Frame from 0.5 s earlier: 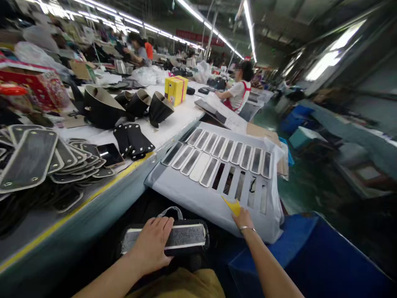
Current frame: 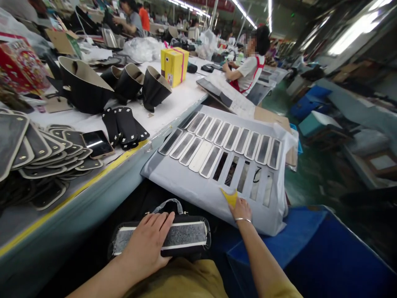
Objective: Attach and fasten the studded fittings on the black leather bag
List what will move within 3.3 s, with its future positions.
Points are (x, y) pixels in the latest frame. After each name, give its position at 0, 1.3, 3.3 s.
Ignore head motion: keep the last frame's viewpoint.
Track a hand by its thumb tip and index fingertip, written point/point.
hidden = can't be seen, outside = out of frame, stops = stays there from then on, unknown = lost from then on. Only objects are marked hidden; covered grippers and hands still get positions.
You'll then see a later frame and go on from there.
black leather bag: (161, 240) (151, 250) (166, 237)
yellow plastic scraper: (232, 200) (223, 212) (223, 212)
left hand: (168, 248)/(174, 215) (132, 263)/(141, 221) unknown
right hand: (229, 203)/(234, 197) (166, 258)/(164, 221) (141, 259)/(142, 220)

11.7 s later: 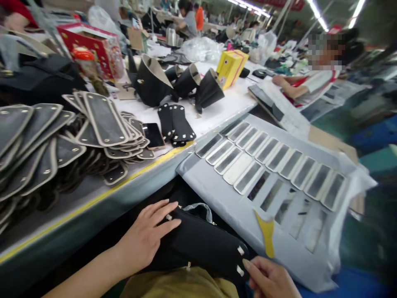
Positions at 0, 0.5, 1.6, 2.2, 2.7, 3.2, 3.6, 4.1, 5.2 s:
black leather bag: (192, 255) (205, 255) (217, 251) (217, 249) (215, 247) (213, 242) (213, 240) (210, 242) (214, 261)
black studded base panel: (198, 242) (206, 243) (207, 249) (208, 250) (208, 246) (206, 244) (206, 245) (205, 246) (214, 256)
left hand: (155, 232)/(177, 223) (187, 250)/(189, 238) (230, 278)/(238, 263) (233, 278)/(239, 265) (237, 278)/(248, 262) (234, 277)/(248, 266) (238, 275)/(252, 260) (239, 279)/(251, 259) (244, 292)/(251, 248)
right hand: (243, 259)/(247, 277) (246, 262)/(250, 278) (264, 276)/(261, 287) (255, 275)/(254, 284) (255, 271)/(254, 283) (252, 282)/(250, 285) (255, 269)/(257, 286) (253, 268)/(261, 277) (250, 275)/(246, 253)

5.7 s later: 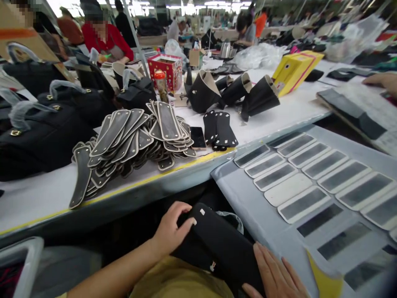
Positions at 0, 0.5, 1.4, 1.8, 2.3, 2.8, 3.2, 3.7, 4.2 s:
black leather bag: (214, 257) (209, 247) (200, 235) (194, 243) (196, 242) (191, 237) (187, 232) (189, 233) (195, 242)
black studded base panel: (230, 248) (224, 242) (225, 237) (224, 242) (224, 242) (214, 237) (214, 231) (215, 236) (223, 244)
left hand: (193, 220)/(193, 211) (194, 210)/(189, 219) (195, 208)/(187, 216) (190, 211)/(190, 204) (196, 210)/(198, 203) (194, 211)/(200, 204) (184, 219)/(197, 202) (189, 216)/(194, 204) (194, 212)/(195, 206)

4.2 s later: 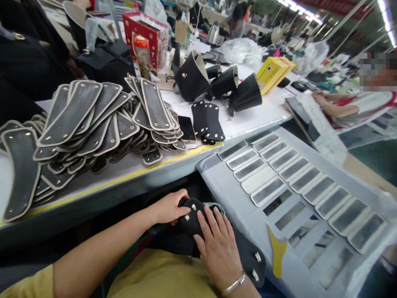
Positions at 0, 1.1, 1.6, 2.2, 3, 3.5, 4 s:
black leather bag: (192, 240) (213, 245) (216, 250) (211, 245) (215, 252) (220, 252) (238, 268)
black studded base panel: (220, 238) (223, 238) (225, 244) (225, 239) (220, 240) (223, 242) (241, 253)
left hand: (191, 209)/(190, 203) (202, 224)/(202, 198) (209, 225)/(210, 213) (208, 221)/(207, 197) (200, 231)/(189, 200) (200, 225)/(193, 204) (218, 241)/(212, 213)
right hand: (199, 235)/(199, 213) (234, 252)/(232, 235) (220, 232)/(226, 230) (204, 239)/(214, 219) (205, 213)/(210, 216) (230, 231)/(227, 232) (262, 258)/(255, 239)

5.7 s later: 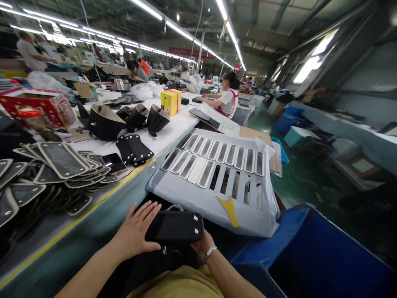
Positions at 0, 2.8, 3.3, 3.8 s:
black leather bag: (171, 238) (125, 200) (100, 221) (102, 215)
black studded base panel: (171, 226) (114, 171) (63, 198) (72, 188)
left hand: (158, 245)/(162, 208) (100, 197)/(103, 179) (64, 227)/(64, 216) (58, 218)/(63, 202)

